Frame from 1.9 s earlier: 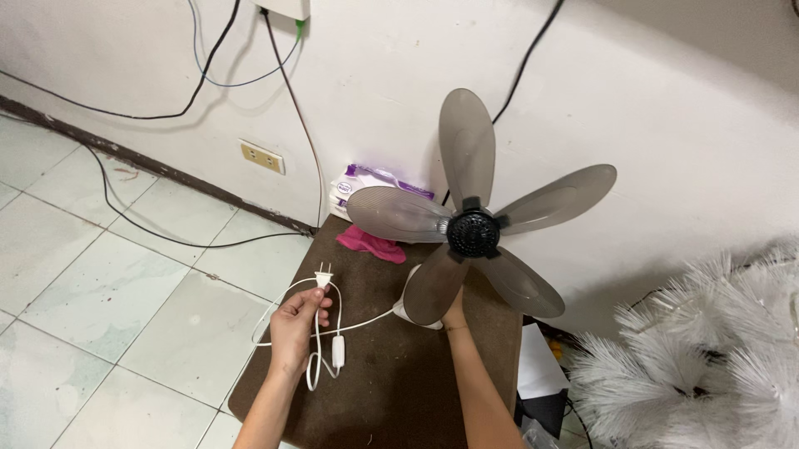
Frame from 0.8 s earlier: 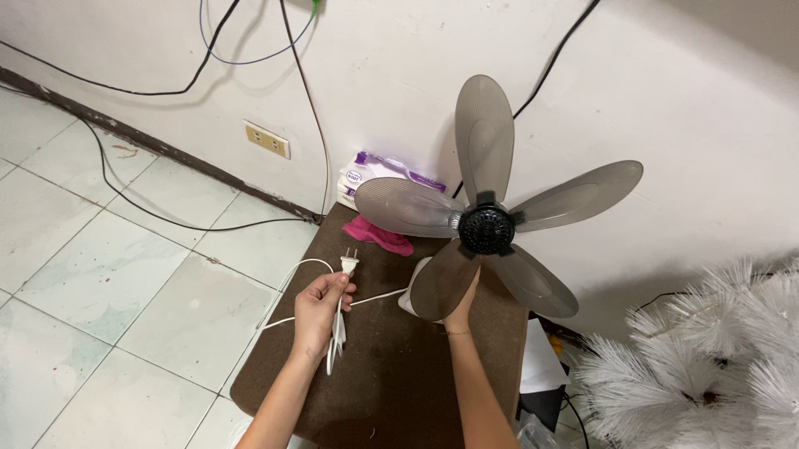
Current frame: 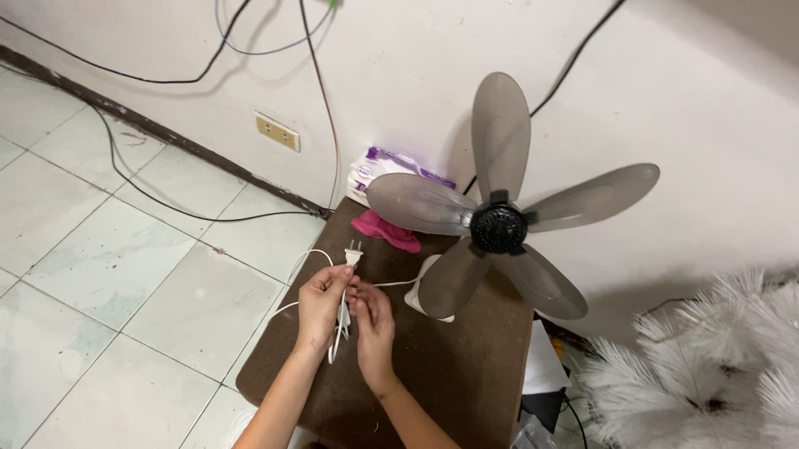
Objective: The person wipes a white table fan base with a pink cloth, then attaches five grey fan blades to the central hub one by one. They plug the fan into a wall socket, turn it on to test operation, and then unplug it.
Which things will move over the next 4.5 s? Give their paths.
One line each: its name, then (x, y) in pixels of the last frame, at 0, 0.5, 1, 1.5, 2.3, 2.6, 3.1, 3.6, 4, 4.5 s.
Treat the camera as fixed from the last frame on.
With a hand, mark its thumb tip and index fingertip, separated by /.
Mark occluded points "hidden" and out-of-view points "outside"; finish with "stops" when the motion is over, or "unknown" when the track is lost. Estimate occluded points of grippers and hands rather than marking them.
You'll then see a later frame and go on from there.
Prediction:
white table fan with grey blades: (498, 228) (498, 228) (498, 228) (498, 228) (498, 228) (498, 228) (437, 187) (466, 212) stops
white power cord with plug and switch: (346, 289) (314, 268) (284, 237) (282, 233) (283, 220) (286, 212) (313, 277) (292, 250) (296, 258) (306, 266)
left hand: (347, 271)/(354, 269) (314, 246)/(317, 253) (281, 228)/(287, 234) (284, 238)/(286, 237) (285, 225)/(286, 227) (287, 213)/(289, 215) (326, 176)/(330, 178) (347, 185)/(353, 180) (343, 200)/(345, 196) (342, 211)/(333, 198)
right hand: (361, 300)/(361, 284) (322, 263)/(322, 244) (284, 255)/(287, 221) (284, 266)/(285, 223) (288, 244)/(286, 211) (293, 241)/(295, 211) (304, 246)/(312, 230) (302, 237)/(318, 212) (307, 240)/(321, 217) (317, 246)/(323, 226)

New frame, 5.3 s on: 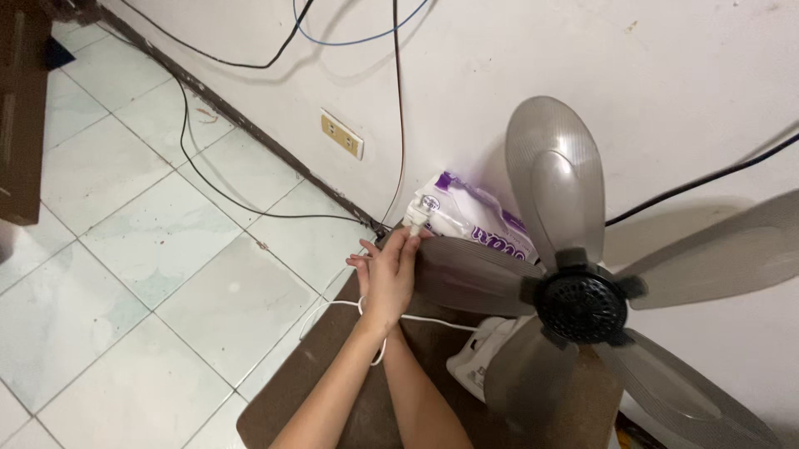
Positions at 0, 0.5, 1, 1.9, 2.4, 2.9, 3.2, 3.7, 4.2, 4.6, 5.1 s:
white table fan with grey blades: (581, 306) (587, 311) (586, 307) (463, 250) (480, 296) (477, 276) stops
white power cord with plug and switch: (355, 304) (364, 350) (363, 318) (368, 332) (378, 325) (378, 330) (383, 331) (368, 293) (338, 213) (331, 208) (338, 198)
left hand: (410, 249)/(403, 231) (422, 249)/(424, 236) (440, 265)/(444, 259) (385, 255)/(392, 259) (353, 254)/(370, 260) (358, 248)/(372, 246) (357, 232)/(368, 224) (363, 230)/(375, 226) (340, 206)/(348, 203) (330, 186)/(340, 188) (341, 171)/(346, 178)
right hand: (365, 264)/(364, 246) (401, 278)/(406, 257) (422, 271)/(427, 248) (493, 326)/(513, 298) (519, 375)/(546, 351) (583, 375)/(618, 366) (579, 345)/(611, 327) (384, 295)/(393, 263) (340, 235)/(344, 200) (332, 221)/(341, 193) (340, 203)/(340, 191)

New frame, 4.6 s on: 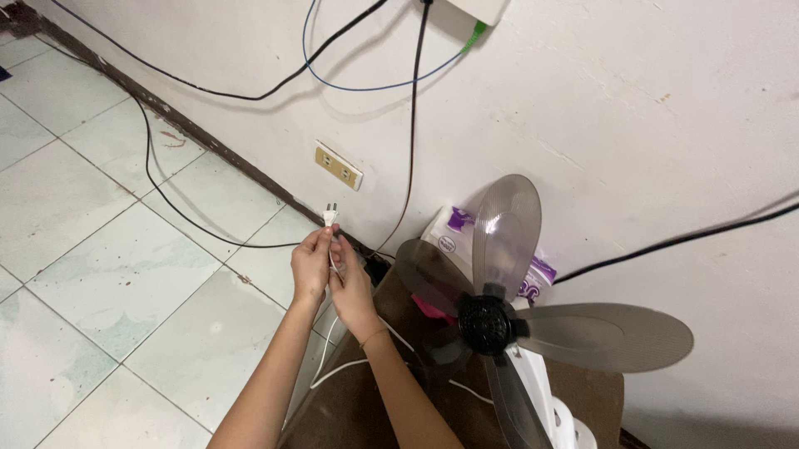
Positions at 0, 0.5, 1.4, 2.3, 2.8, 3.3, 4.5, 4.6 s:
white power cord with plug and switch: (332, 253) (332, 231) (322, 196) (320, 188) (322, 189) (327, 189) (335, 211) (337, 217)
left hand: (330, 230)/(339, 229) (337, 210)/(341, 215) (327, 199)/(335, 201) (330, 192)/(334, 194) (332, 184)/(336, 193) (333, 179)/(337, 190) (318, 224)/(322, 218) (321, 229)/(327, 223)
right hand: (334, 268)/(342, 237) (339, 245)/(338, 231) (338, 237)/(341, 218) (335, 233)/(337, 228) (335, 236)/(339, 225) (336, 234)/(340, 221) (343, 274)/(355, 249) (346, 278)/(357, 253)

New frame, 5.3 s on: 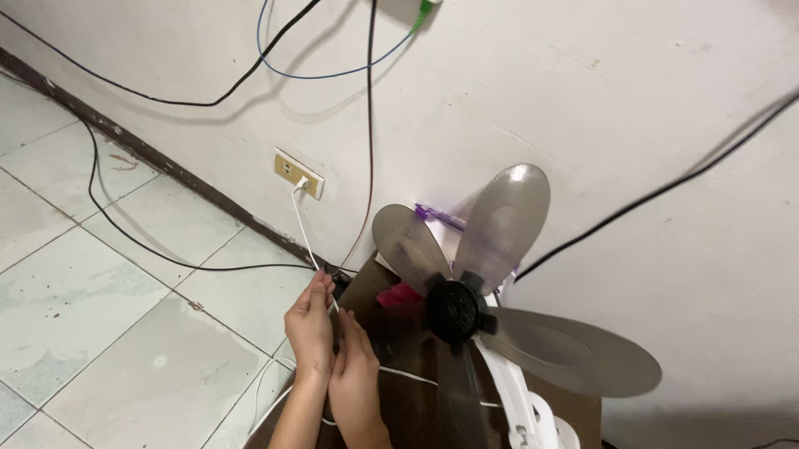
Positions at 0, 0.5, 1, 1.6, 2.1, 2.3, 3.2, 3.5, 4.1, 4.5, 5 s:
white table fan with grey blades: (453, 312) (453, 312) (449, 306) (502, 281) (559, 316) (547, 306) (564, 319) (564, 320) (565, 316) (562, 305) (576, 319)
white power cord with plug and switch: (318, 274) outside outside outside outside outside (316, 332) (307, 327) (408, 391) (353, 393) (321, 364)
left hand: (317, 283)/(322, 272) (402, 318)/(407, 315) (498, 393)/(493, 393) outside/(486, 426) outside/(474, 378) (486, 440)/(466, 378) (312, 319)/(317, 317) (307, 310)/(301, 321) (422, 445)/(422, 425) outside outside
right hand: (342, 340)/(345, 312) (470, 425)/(450, 419) (472, 354)/(489, 329) (496, 329)/(484, 342) (500, 329)/(487, 327) (498, 328)/(487, 324) (477, 366)/(477, 353) (477, 367)/(481, 351) (468, 375)/(480, 354) (472, 384)/(489, 356) (481, 413)/(513, 364)

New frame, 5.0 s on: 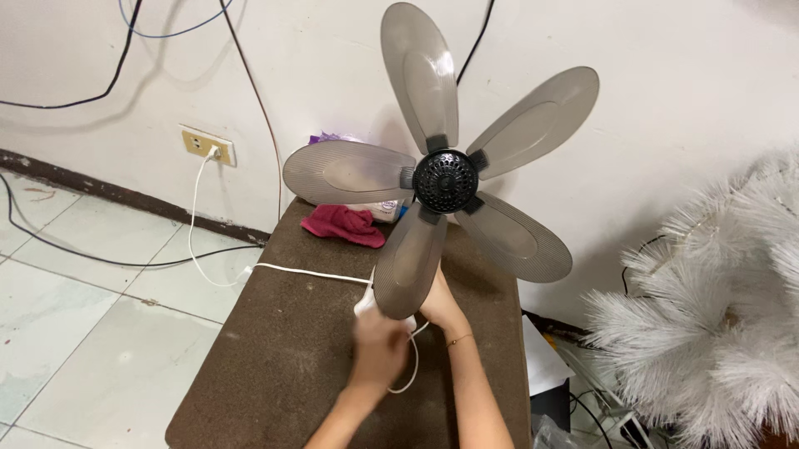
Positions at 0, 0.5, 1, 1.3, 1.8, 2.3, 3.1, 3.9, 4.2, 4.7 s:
white power cord with plug and switch: (250, 271) (250, 260) (236, 257) (285, 281) (296, 264) (305, 272) stops
left hand: (403, 330)/(407, 326) (248, 248)/(243, 263) (232, 257)/(211, 260) (289, 291)/(292, 281) (289, 265)/(303, 256) (302, 271)/(309, 264) stops
right hand: (395, 278)/(416, 239) (396, 276)/(421, 237) (398, 274)/(426, 231) (401, 270)/(423, 233) (404, 262)/(427, 231) (409, 238)/(428, 212) (424, 229)/(414, 217) (406, 252)/(409, 224) stops

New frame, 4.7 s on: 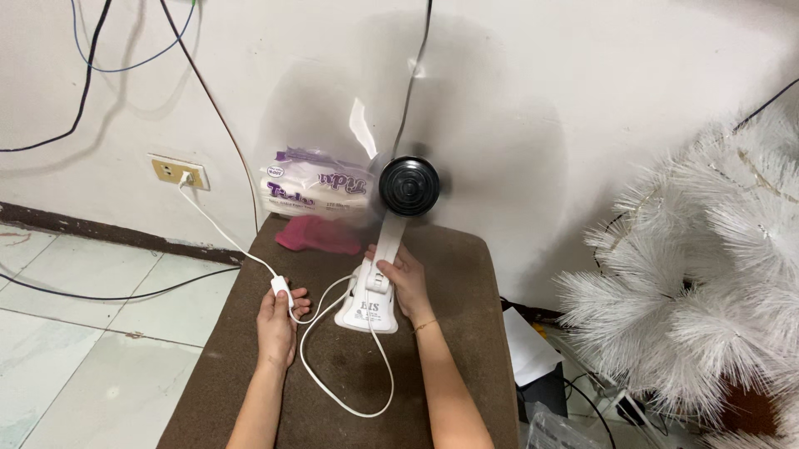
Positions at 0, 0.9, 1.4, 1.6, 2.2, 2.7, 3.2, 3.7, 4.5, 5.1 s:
white power cord with plug and switch: (282, 292) (281, 290) (280, 291) (281, 291) (280, 290) (279, 292) (281, 287) (284, 287) (296, 289) (301, 323)
left hand: (281, 292)/(289, 282) (280, 293)/(288, 282) (279, 292)/(289, 282) (279, 292)/(289, 282) (280, 292)/(289, 282) (278, 292)/(287, 284) (283, 291)/(289, 280) (293, 292)/(289, 280) (322, 321)/(301, 293) (387, 255)/(391, 316)
right hand: (380, 262)/(386, 237) (380, 265)/(381, 241) (380, 264)/(383, 239) (379, 264)/(383, 239) (379, 264)/(383, 240) (381, 263)/(384, 240) (385, 260)/(387, 234) (384, 262)/(378, 247) (403, 249)/(379, 241) (384, 300)/(370, 275)

